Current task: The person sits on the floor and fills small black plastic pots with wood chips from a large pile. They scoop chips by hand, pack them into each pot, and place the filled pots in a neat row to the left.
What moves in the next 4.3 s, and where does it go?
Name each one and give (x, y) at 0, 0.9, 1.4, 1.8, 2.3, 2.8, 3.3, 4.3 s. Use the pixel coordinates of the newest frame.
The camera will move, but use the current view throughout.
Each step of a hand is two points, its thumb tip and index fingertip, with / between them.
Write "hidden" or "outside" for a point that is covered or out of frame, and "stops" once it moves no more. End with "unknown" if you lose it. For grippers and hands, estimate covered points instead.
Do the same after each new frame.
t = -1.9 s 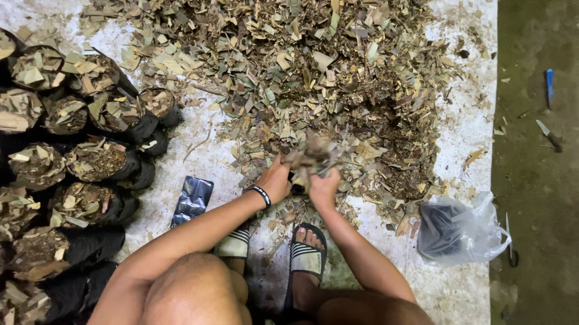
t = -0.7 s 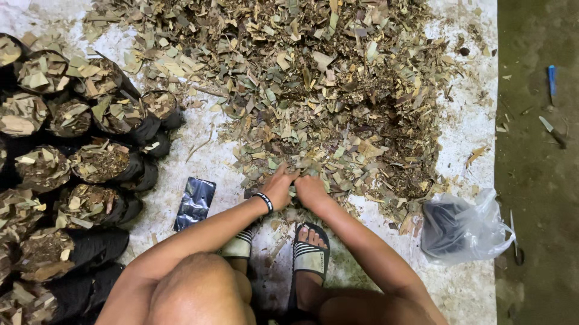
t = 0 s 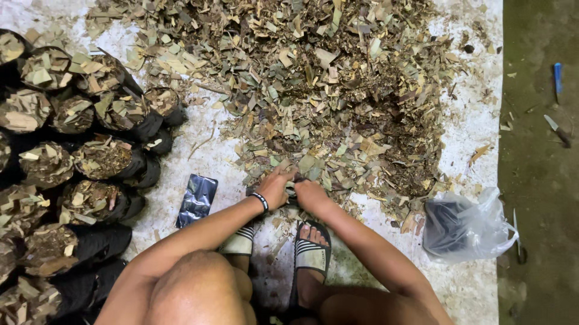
small black plastic pot: (292, 191) (302, 182) (300, 184) (299, 184) (298, 180) (292, 181) (285, 178) (273, 178)
handful of wood chips: hidden hidden hidden hidden (318, 151) (293, 171) hidden hidden
left hand: (282, 193)/(295, 166) (288, 178)/(288, 164) (284, 179)/(296, 176) (286, 179)/(295, 170) (285, 181)/(289, 161) (285, 184)/(286, 166) (278, 186)/(288, 164) (265, 172)/(260, 173)
right hand: (302, 197)/(301, 195) (313, 168)/(326, 125) (314, 167)/(307, 146) (318, 169)/(306, 157) (325, 157)/(321, 149) (302, 185)/(289, 179) (300, 185)/(286, 181) (279, 185)/(279, 186)

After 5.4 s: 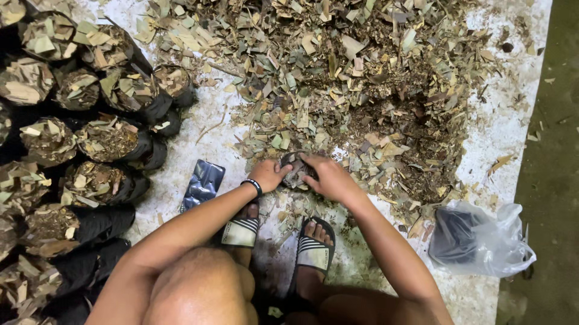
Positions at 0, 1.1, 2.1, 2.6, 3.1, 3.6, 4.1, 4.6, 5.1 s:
left hand: (292, 169)/(274, 176) (286, 152)/(279, 157) (282, 159)/(274, 164) (287, 162)/(285, 162) (291, 156)/(281, 150) (271, 164)/(272, 142) (286, 171)/(281, 171) (284, 164)/(281, 163) (283, 162)/(279, 164)
right hand: (303, 179)/(303, 155) (304, 176)/(299, 175) (303, 174)/(296, 162) (295, 198)/(290, 165) (300, 174)/(293, 154) (312, 190)/(297, 174) (306, 198)/(287, 180) (300, 195)/(292, 181) (288, 177)/(287, 170)

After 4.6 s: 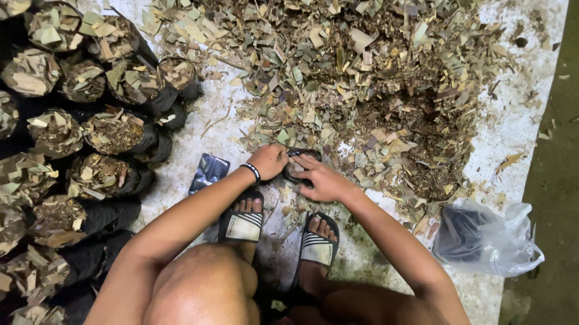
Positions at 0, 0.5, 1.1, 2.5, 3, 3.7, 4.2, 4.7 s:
left hand: (286, 156)/(283, 156) (285, 155)/(281, 157) (291, 159)/(293, 150) (289, 163)/(308, 155) (289, 165)/(309, 155) (293, 161)/(303, 143) (291, 163)/(301, 143) (290, 160)/(292, 143)
right hand: (302, 189)/(294, 174) (290, 170)/(289, 163) (367, 124)/(364, 119) (348, 151)/(346, 135) (350, 151)/(362, 117) (341, 151)/(333, 137) (337, 145)/(342, 127) (316, 171)/(294, 153)

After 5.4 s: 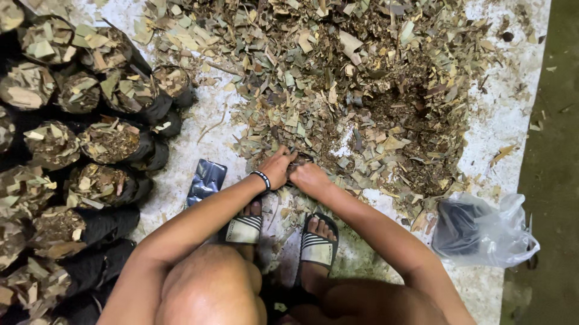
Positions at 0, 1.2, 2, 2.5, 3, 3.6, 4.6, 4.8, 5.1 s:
left hand: (284, 173)/(295, 153) (289, 178)/(298, 154) (291, 176)/(282, 179) (282, 172)/(277, 173) (285, 170)/(278, 170) (279, 167)/(274, 158) (286, 170)/(277, 168) (285, 168)/(279, 162) (283, 166)/(282, 158)
right hand: (298, 179)/(301, 182) (311, 181)/(301, 178) (309, 177)/(294, 165) (307, 186)/(287, 177) (294, 188)/(287, 180) (304, 174)/(291, 163) (304, 177)/(298, 174) (307, 180)/(294, 167) (300, 185)/(288, 163)

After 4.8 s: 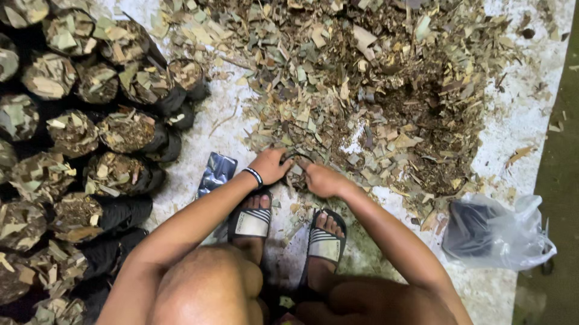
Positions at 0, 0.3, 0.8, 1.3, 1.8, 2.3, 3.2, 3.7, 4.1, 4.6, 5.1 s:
small black plastic pot: (297, 172) (296, 168) (295, 167) (296, 168) (300, 169) (295, 171) (305, 167) (303, 169) (303, 168) (306, 165) (309, 168)
left hand: (292, 163)/(286, 156) (289, 161)/(289, 152) (287, 159)/(287, 153) (286, 157)/(284, 155) (289, 158)/(290, 157) (288, 163)/(293, 159) (291, 165)/(290, 159) (293, 165)/(290, 161) (293, 164)/(290, 164) (292, 160)/(289, 153) (296, 164)/(306, 157)
right hand: (313, 176)/(301, 162) (305, 180)/(295, 157) (294, 184)/(295, 157) (291, 195)/(291, 164) (288, 202)/(294, 163) (285, 203)/(296, 171) (320, 181)/(302, 161) (308, 195)/(296, 169) (305, 201)/(294, 171) (299, 195)/(296, 170) (335, 169)/(342, 119)

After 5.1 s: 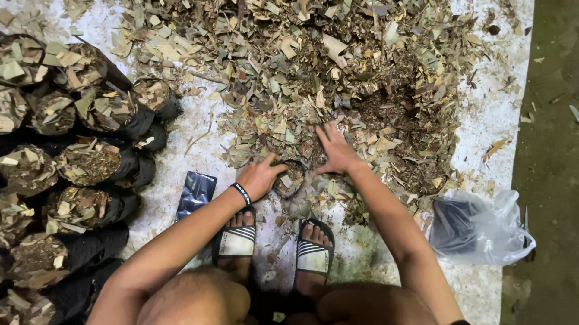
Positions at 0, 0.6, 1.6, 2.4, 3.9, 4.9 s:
left hand: (275, 175)/(284, 167) (276, 176)/(282, 161) (277, 175)/(283, 160) (273, 173)/(283, 159) (272, 178)/(281, 159) (274, 176)/(270, 177)
right hand: (314, 176)/(317, 125) (329, 163)/(323, 153) (335, 155)/(350, 125) (333, 172)/(319, 156) (302, 189)/(279, 175) (293, 185)/(279, 157)

